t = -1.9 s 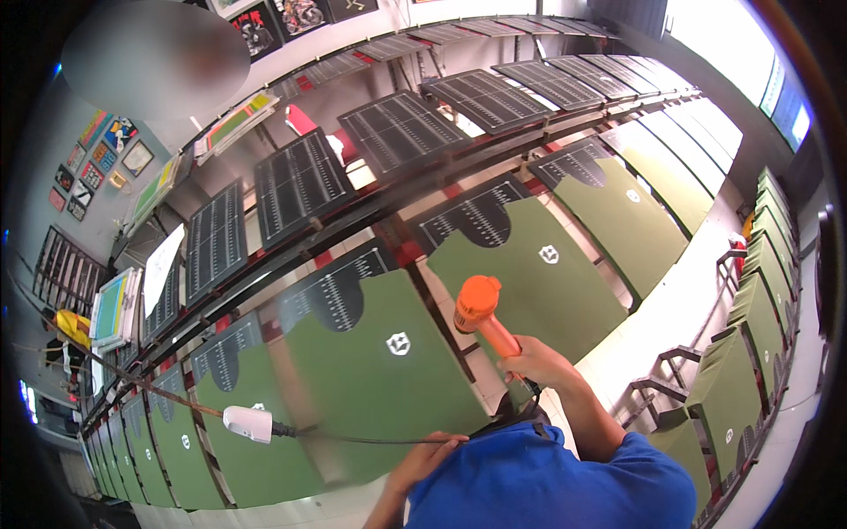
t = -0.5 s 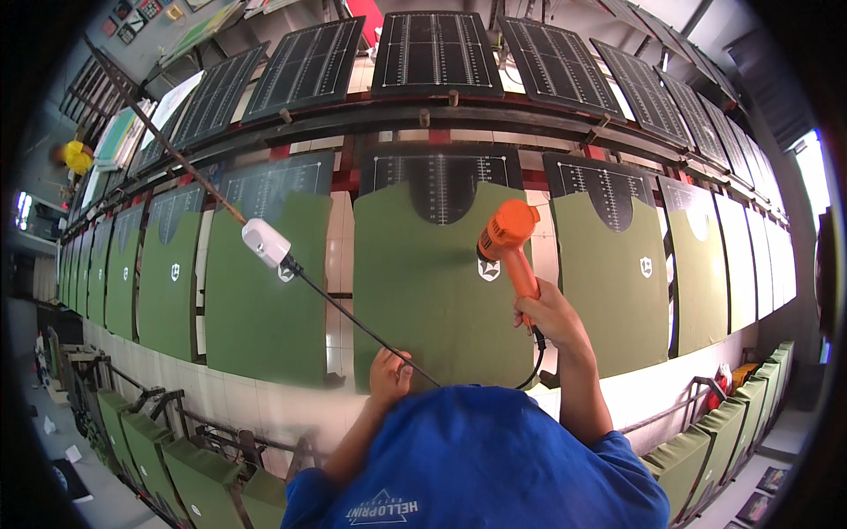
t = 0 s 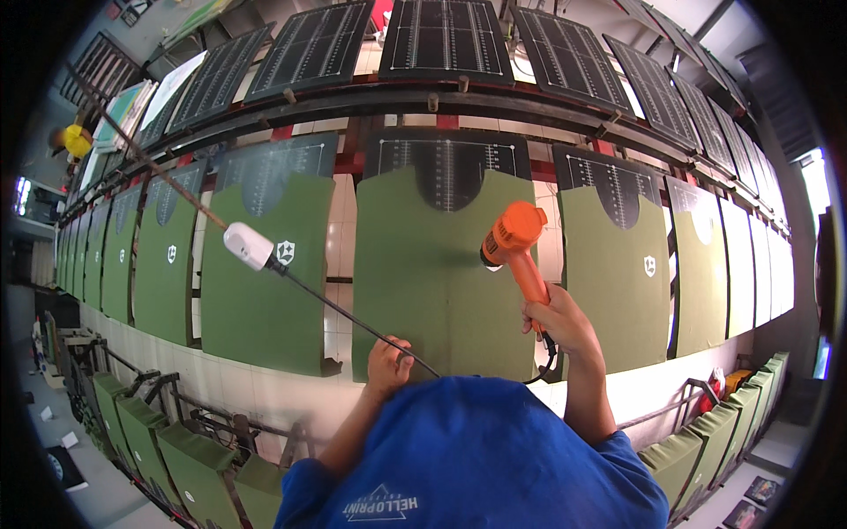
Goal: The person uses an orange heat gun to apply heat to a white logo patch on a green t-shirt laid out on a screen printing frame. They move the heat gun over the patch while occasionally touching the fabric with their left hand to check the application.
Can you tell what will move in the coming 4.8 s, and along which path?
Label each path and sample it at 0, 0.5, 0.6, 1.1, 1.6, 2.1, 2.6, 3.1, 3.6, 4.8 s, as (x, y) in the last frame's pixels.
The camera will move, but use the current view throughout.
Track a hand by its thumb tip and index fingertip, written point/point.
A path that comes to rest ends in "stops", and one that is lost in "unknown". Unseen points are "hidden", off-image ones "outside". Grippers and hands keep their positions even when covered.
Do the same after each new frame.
orange heat gun: (516, 245) (520, 250) (522, 253) (532, 251) (535, 241) (528, 234) (525, 233) (515, 252) (532, 257) (678, 276)
left hand: (415, 357)/(406, 347) (416, 356)/(406, 347) (416, 358)/(406, 348) (419, 357)/(411, 348) (411, 358)/(417, 358) (299, 293)/(284, 289) (287, 253)/(265, 252) (305, 258)/(283, 249) (310, 260)/(287, 250) (601, 374)/(602, 372)
right hand: (525, 306)/(524, 301) (530, 315)/(529, 308) (531, 318)/(530, 310) (541, 316)/(539, 310) (544, 303)/(540, 297) (535, 294)/(534, 292) (529, 295)/(527, 287) (528, 317)/(527, 309) (539, 321)/(537, 312) (669, 321)/(663, 319)

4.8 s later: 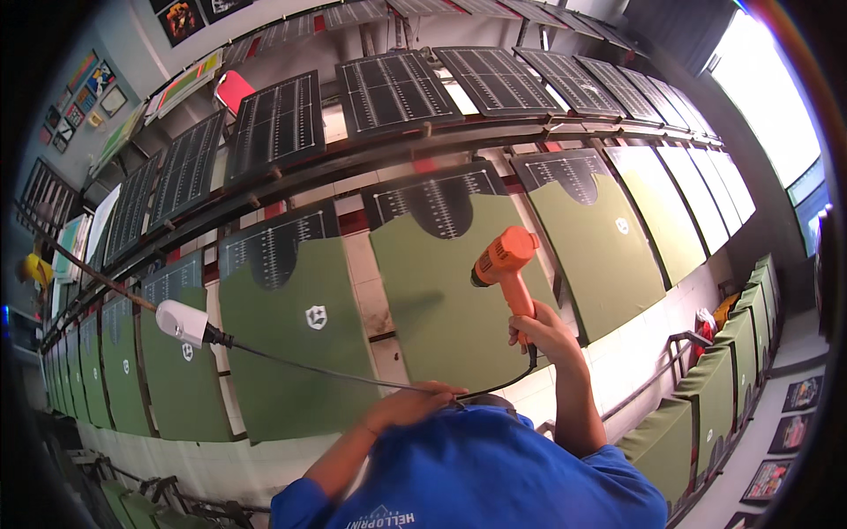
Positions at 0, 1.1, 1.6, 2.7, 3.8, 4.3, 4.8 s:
orange heat gun: (508, 266) (521, 233) (517, 235) (533, 249) (533, 235) (525, 233) (521, 234)
left hand: (451, 398)/(462, 394) (488, 386)/(498, 387) (474, 376)/(480, 371) unknown
right hand: (512, 320)/(509, 320) (543, 273)/(542, 276) (538, 279)/(538, 281) (550, 298)/(547, 295) (548, 281)/(546, 281) (542, 277)/(540, 278) (538, 277)/(537, 279)

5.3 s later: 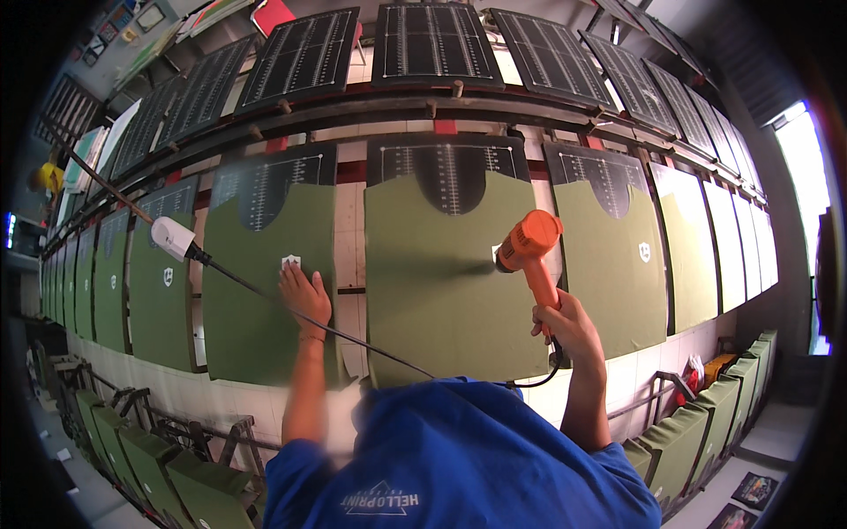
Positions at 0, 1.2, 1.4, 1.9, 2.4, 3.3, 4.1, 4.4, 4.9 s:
orange heat gun: (532, 251) (621, 253) (666, 245) (676, 237) (671, 236) (674, 247) (680, 248) (681, 243) (679, 238)
left hand: (315, 273)/(290, 263) (620, 367)/(618, 363) (648, 359)/(644, 357) (570, 326)/(568, 312) (474, 265)/(452, 255) (476, 259)/(449, 251) (487, 274)/(461, 267) (467, 254)/(439, 248) (487, 260)/(460, 247)
right hand: (536, 310)/(534, 304) (632, 306)/(622, 302) (669, 288)/(663, 286) (680, 276)/(675, 277) (677, 276)/(671, 274) (682, 288)/(673, 284) (686, 287)/(681, 287) (684, 281)/(680, 282) (683, 276)/(678, 277)

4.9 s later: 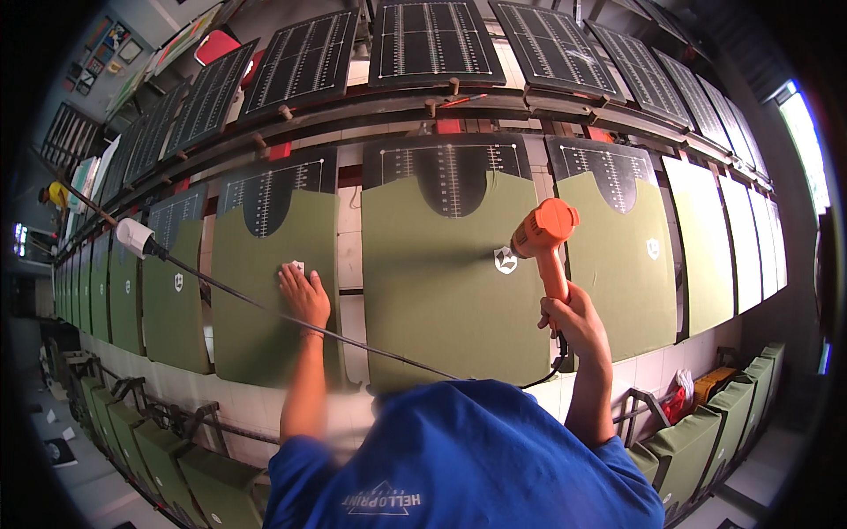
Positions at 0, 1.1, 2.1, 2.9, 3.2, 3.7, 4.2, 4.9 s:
orange heat gun: (545, 239) (530, 238) (626, 266) (688, 233) (684, 230) (682, 230) (688, 231) (691, 237)
left hand: (314, 274)/(290, 263) (312, 283)/(287, 278) (531, 380)/(535, 381) (610, 352)/(607, 340) (550, 318)/(539, 306) (482, 260)/(456, 252) (499, 263)/(474, 250) (492, 272)/(464, 261)
right hand: (546, 299)/(546, 299) (534, 298)/(532, 295) (622, 326)/(616, 308) (695, 271)/(690, 274) (691, 273)/(684, 272) (690, 273)/(683, 271) (691, 272)/(686, 272) (694, 278)/(688, 277)

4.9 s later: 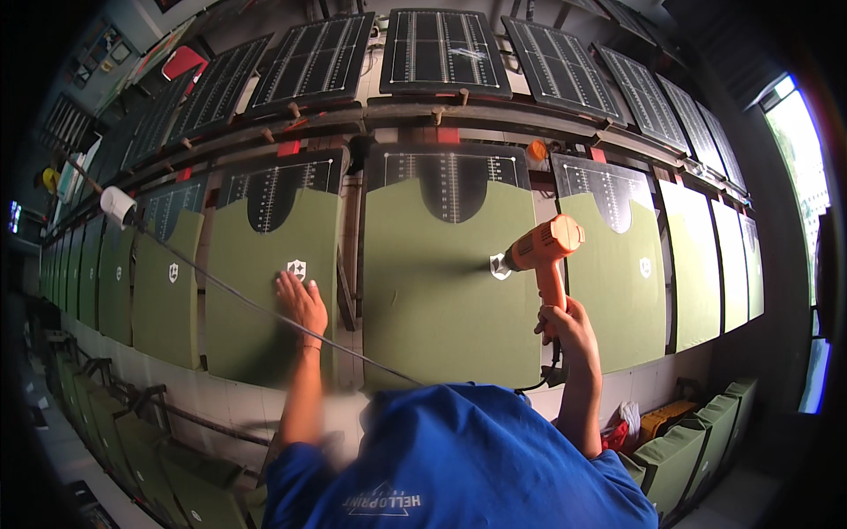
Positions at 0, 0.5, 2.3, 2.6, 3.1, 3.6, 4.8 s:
orange heat gun: (547, 253) (545, 257) (529, 245) (527, 254) (625, 276) (683, 252) (680, 251)
left hand: (311, 283)/(288, 271) (303, 283)/(279, 275) (370, 357)/(388, 354) (438, 387)/(442, 386) (581, 372)/(576, 374) (623, 346)/(624, 351) (482, 266)/(455, 256)
right hand: (544, 308)/(542, 305) (545, 316)/(543, 317) (532, 306)/(531, 305) (538, 312)/(534, 307) (634, 331)/(623, 321) (685, 293)/(681, 293) (682, 292)/(678, 290)

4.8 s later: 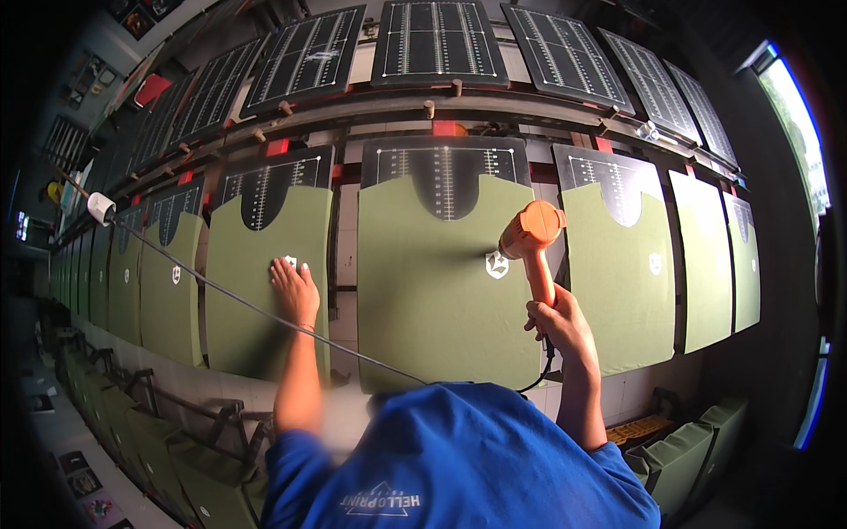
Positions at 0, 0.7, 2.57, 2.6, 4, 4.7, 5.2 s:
orange heat gun: (533, 241) (539, 250) (520, 252) (519, 252) (664, 279) (688, 248) (687, 246)
left hand: (303, 266)/(279, 258) (306, 277)/(282, 269) (310, 280)/(288, 271) (312, 282)/(289, 272) (572, 388)/(572, 385) (598, 368)/(591, 358) (699, 453)/(686, 443)
right hand: (531, 304)/(532, 301) (537, 316)/(534, 310) (528, 318)/(524, 308) (527, 318)/(524, 307) (673, 329)/(662, 321) (693, 289)/(688, 287) (690, 290)/(685, 289)

